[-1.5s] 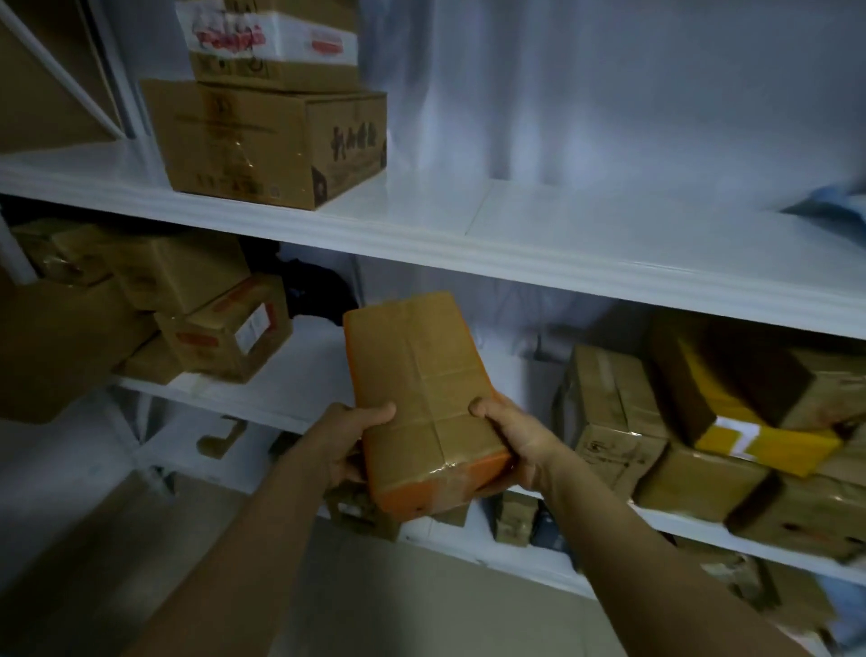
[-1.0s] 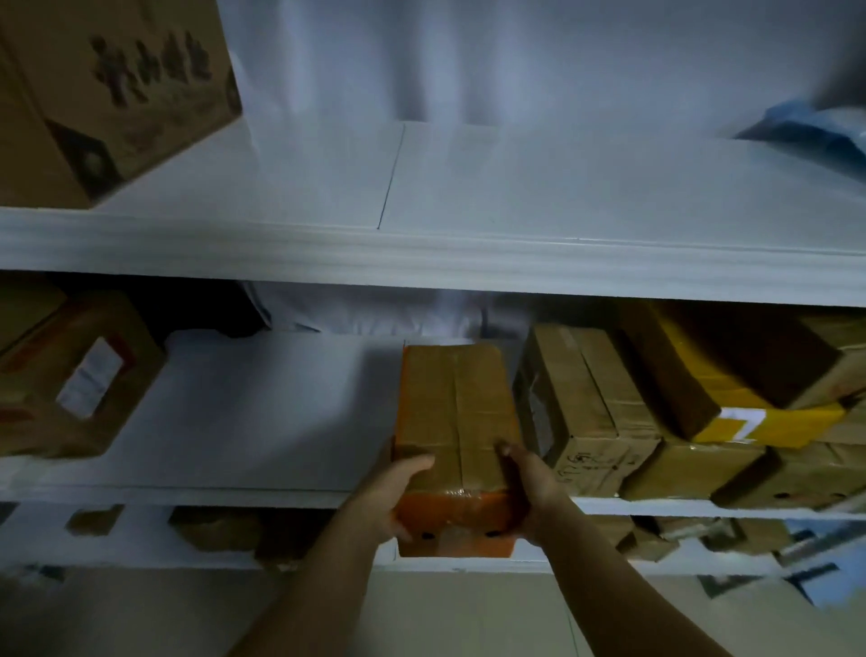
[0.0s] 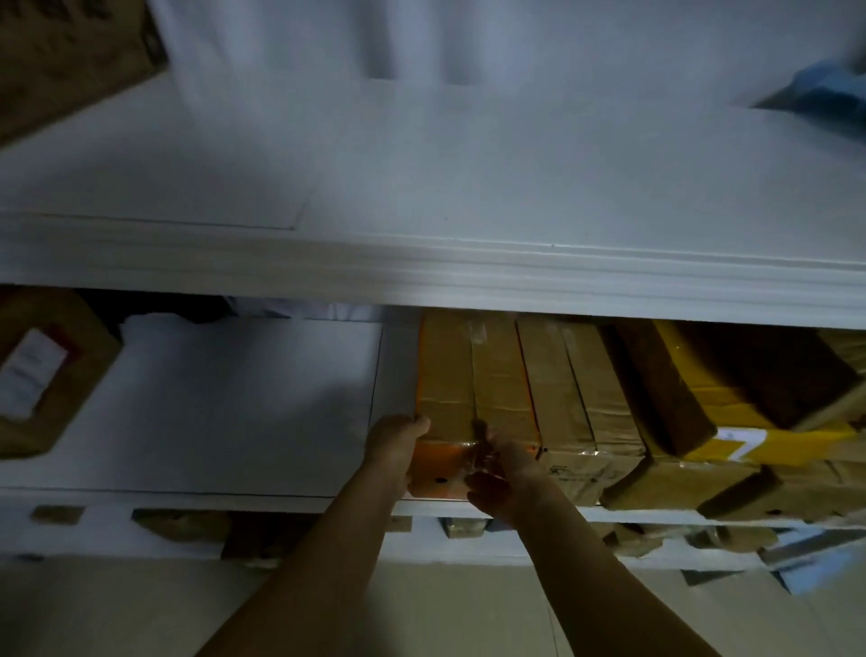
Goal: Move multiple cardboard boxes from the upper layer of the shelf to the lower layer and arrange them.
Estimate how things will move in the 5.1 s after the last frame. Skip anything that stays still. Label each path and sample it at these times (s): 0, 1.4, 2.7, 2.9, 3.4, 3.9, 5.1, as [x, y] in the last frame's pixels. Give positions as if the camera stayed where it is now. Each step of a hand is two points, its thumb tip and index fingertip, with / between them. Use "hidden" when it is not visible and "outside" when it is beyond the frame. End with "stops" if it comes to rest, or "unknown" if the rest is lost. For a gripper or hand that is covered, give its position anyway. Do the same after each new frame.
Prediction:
small box with white and red tape: outside outside outside outside outside outside [82, 533]

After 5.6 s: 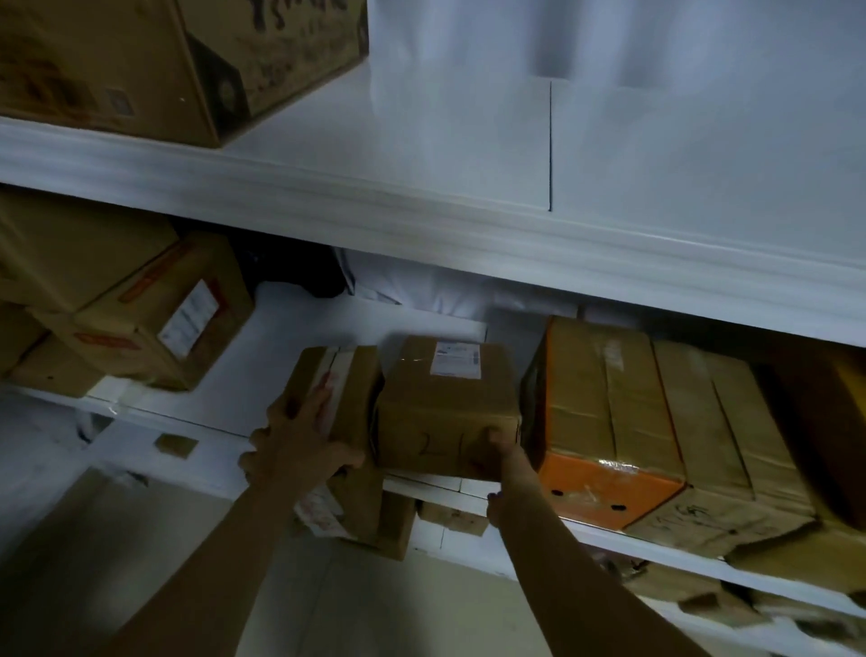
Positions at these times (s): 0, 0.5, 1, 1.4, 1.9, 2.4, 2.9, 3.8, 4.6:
cardboard box marked 21: [449, 404] [465, 405] [490, 429] [490, 429] [490, 429] [490, 429] [468, 407] [440, 400] [667, 386]
small box with white and red tape: [332, 433] [357, 425] [350, 350] [514, 357] [780, 422] [784, 413] stops
left hand: [365, 456]/[325, 376] [380, 458]/[359, 377] [384, 383]/[325, 305] [530, 358]/[473, 324] [816, 411]/[771, 432] [663, 369]/[646, 374] [411, 418]/[389, 426] [402, 413]/[385, 417] [591, 370]/[558, 351]
right hand: [484, 432]/[494, 457] [484, 431]/[490, 464] [437, 415]/[435, 425] [568, 389]/[581, 397] [852, 433]/outside [767, 490]/[748, 476] [468, 474]/[484, 473] [469, 433]/[505, 448] [687, 429]/[728, 429]

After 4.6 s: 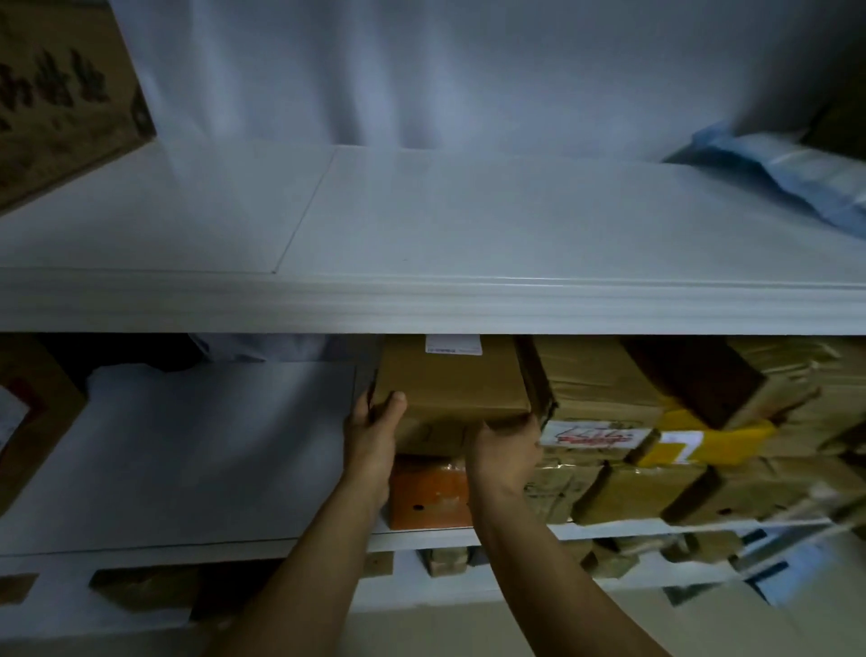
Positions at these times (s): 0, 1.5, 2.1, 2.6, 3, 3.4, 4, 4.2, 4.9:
large printed cardboard box with pink sticker: [65, 98] outside outside outside outside outside outside [125, 592] [300, 456]
left hand: [401, 390]/[380, 378] outside unknown
right hand: [479, 421]/[516, 412] outside outside outside outside outside outside [223, 620]/[237, 639] [349, 494]/[357, 505]

